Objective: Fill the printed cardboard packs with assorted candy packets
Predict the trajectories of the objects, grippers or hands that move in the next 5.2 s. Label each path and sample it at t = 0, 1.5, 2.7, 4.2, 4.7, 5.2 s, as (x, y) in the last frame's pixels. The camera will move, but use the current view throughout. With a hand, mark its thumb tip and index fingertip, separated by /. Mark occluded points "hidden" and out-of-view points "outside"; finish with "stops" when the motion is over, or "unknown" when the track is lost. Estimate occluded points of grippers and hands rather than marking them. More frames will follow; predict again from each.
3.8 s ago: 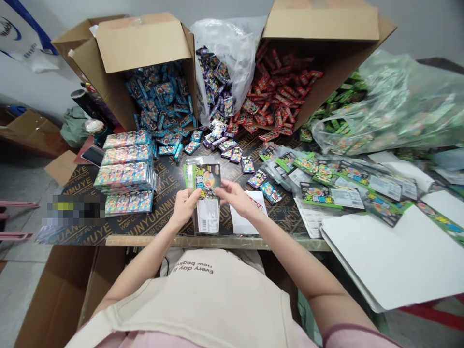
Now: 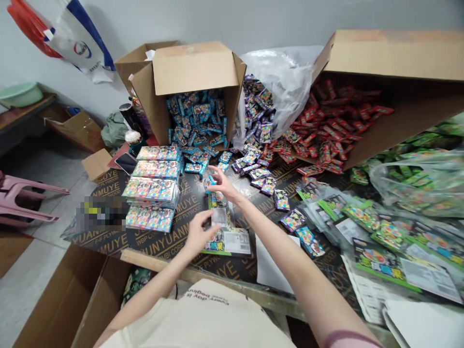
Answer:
green and black printed pack: (226, 241) (219, 238) (217, 232) (210, 243) (212, 233) (216, 236)
blue candy packet: (209, 179) (276, 266) hidden hidden hidden hidden
purple candy packet: (269, 186) (269, 186) (269, 186) (241, 235) (249, 225) (243, 233)
left hand: (220, 226)/(216, 214) (231, 255)/(235, 219) (228, 248)/(227, 210) (248, 249)/(237, 227) (234, 249)/(229, 214) (224, 251)/(228, 212)
right hand: (209, 189)/(207, 168) (262, 264)/(264, 235) (254, 221)/(262, 198) (256, 234)/(262, 213) (254, 245)/(257, 221) (250, 258)/(253, 226)

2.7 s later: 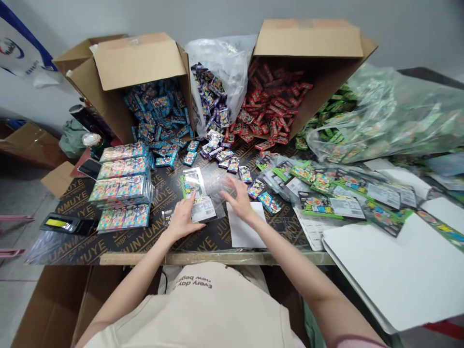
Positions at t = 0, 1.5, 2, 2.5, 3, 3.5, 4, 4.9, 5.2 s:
green and black printed pack: (190, 213) (182, 221) (187, 214) (190, 216) (192, 215) (194, 213) (194, 218) stops
purple candy packet: (233, 164) (216, 212) (223, 202) (218, 210) (222, 208) (214, 204) hidden hidden hidden
red candy packet: hidden hidden hidden hidden hidden hidden hidden (240, 161) (227, 200)
left hand: (203, 224)/(196, 191) (213, 216)/(206, 203) (208, 224)/(199, 194) (200, 228)/(197, 192) (203, 228)/(195, 189) (206, 226)/(196, 190) (205, 226)/(204, 197) (211, 228)/(210, 199) (230, 219)/(217, 182)
right hand: (220, 195)/(223, 174) (218, 203)/(224, 186) (222, 215)/(221, 194) (220, 226)/(218, 198) (228, 222)/(224, 196) (223, 217)/(226, 190) (252, 185)/(258, 174) (237, 168)/(240, 152) (229, 211)/(228, 185)

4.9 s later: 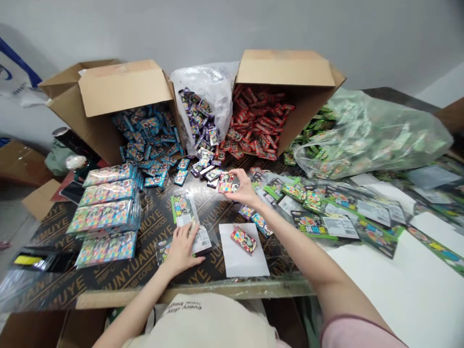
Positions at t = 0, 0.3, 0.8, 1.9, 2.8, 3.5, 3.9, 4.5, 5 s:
green and black printed pack: (184, 245) (179, 250) (182, 249) (180, 250) (177, 256) (174, 260) (176, 249) (179, 245) (175, 245)
red candy packet: (228, 183) (214, 229) (218, 234) hidden hidden hidden hidden hidden hidden
green candy packet: hidden hidden hidden hidden (207, 232) (201, 248) (209, 238) stops
left hand: (202, 256)/(199, 223) (218, 251)/(204, 209) (205, 266)/(199, 219) (196, 254)/(194, 224) (195, 234)/(199, 230) (204, 254)/(197, 238) (201, 252)/(194, 230) (187, 259)/(182, 219) (183, 258)/(177, 218)
right hand: (225, 190)/(228, 174) (217, 241)/(215, 213) (218, 250)/(218, 225) (282, 196)/(290, 181) (217, 239)/(217, 220) (210, 240)/(210, 219) (211, 251)/(208, 227) (211, 255)/(210, 221) (210, 258)/(209, 222)

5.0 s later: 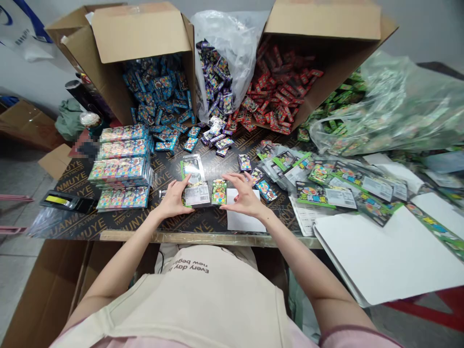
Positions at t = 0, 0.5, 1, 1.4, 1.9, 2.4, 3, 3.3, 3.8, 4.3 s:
green and black printed pack: (187, 196) (189, 199) (209, 207) stops
left hand: (193, 208)/(190, 173) (195, 211)/(194, 175) (200, 185)/(206, 188) (206, 186)/(204, 180) (206, 178)/(202, 181) (209, 187)/(205, 186) (207, 189)/(205, 192) (211, 195)/(214, 195) stops
right hand: (219, 208)/(220, 177) (215, 210)/(215, 176) (216, 176)/(219, 171) (220, 182)/(224, 174) (224, 181)/(222, 177) (224, 185)/(220, 186) (219, 188)/(219, 191) (233, 191)/(226, 188) (246, 191)/(245, 193) (220, 188)/(223, 189)

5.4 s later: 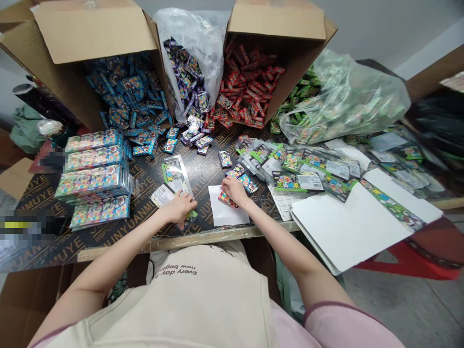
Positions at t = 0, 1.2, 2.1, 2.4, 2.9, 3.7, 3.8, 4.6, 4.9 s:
green and black printed pack: (174, 204) (192, 213) (190, 214) (153, 213) (96, 212) stops
green and black printed pack: (175, 175) (175, 175) (175, 175) (175, 175) (175, 175) (177, 194) (176, 200) (175, 212) (180, 203)
left hand: (183, 225)/(193, 210) (187, 198)/(194, 195) (195, 202)/(189, 194) (151, 216)/(158, 203) (117, 220)/(120, 208) (179, 198)/(182, 191) (180, 204)/(184, 198) (181, 201)/(187, 200) (181, 195)/(180, 203)
right hand: (222, 186)/(222, 189) (203, 185)/(205, 181) (187, 192)/(194, 185) (206, 174)/(206, 169) (188, 200)/(189, 188) (177, 183)/(182, 168) (177, 185)/(185, 173) (184, 191)/(184, 171) (182, 190)/(183, 187)

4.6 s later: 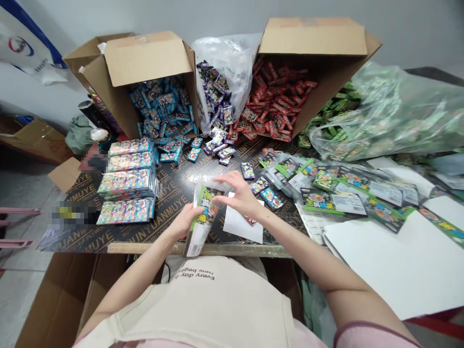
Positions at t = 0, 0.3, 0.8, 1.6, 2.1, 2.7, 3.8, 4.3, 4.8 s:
green and black printed pack: (202, 218) (207, 211) (212, 195) (217, 218) (218, 222) (221, 223) (193, 211) (191, 197) (190, 195)
blue candy packet: (194, 154) (194, 154) (194, 154) (194, 154) (194, 154) (194, 154) (194, 154) (194, 153) (193, 180)
left hand: (206, 208)/(211, 208) (206, 203)/(204, 211) (205, 201)/(202, 203) (207, 196)/(211, 201) (216, 206)/(214, 203) (222, 208)/(219, 211) (168, 203)/(167, 201) (196, 209)/(195, 199) (192, 179)/(186, 175)
right hand: (211, 199)/(211, 180) (208, 198)/(208, 195) (213, 215)/(212, 209) (223, 192)/(221, 189) (222, 207)/(221, 201) (225, 207)/(222, 207) (204, 211)/(202, 195) (193, 161)/(194, 146) (200, 197)/(204, 186)

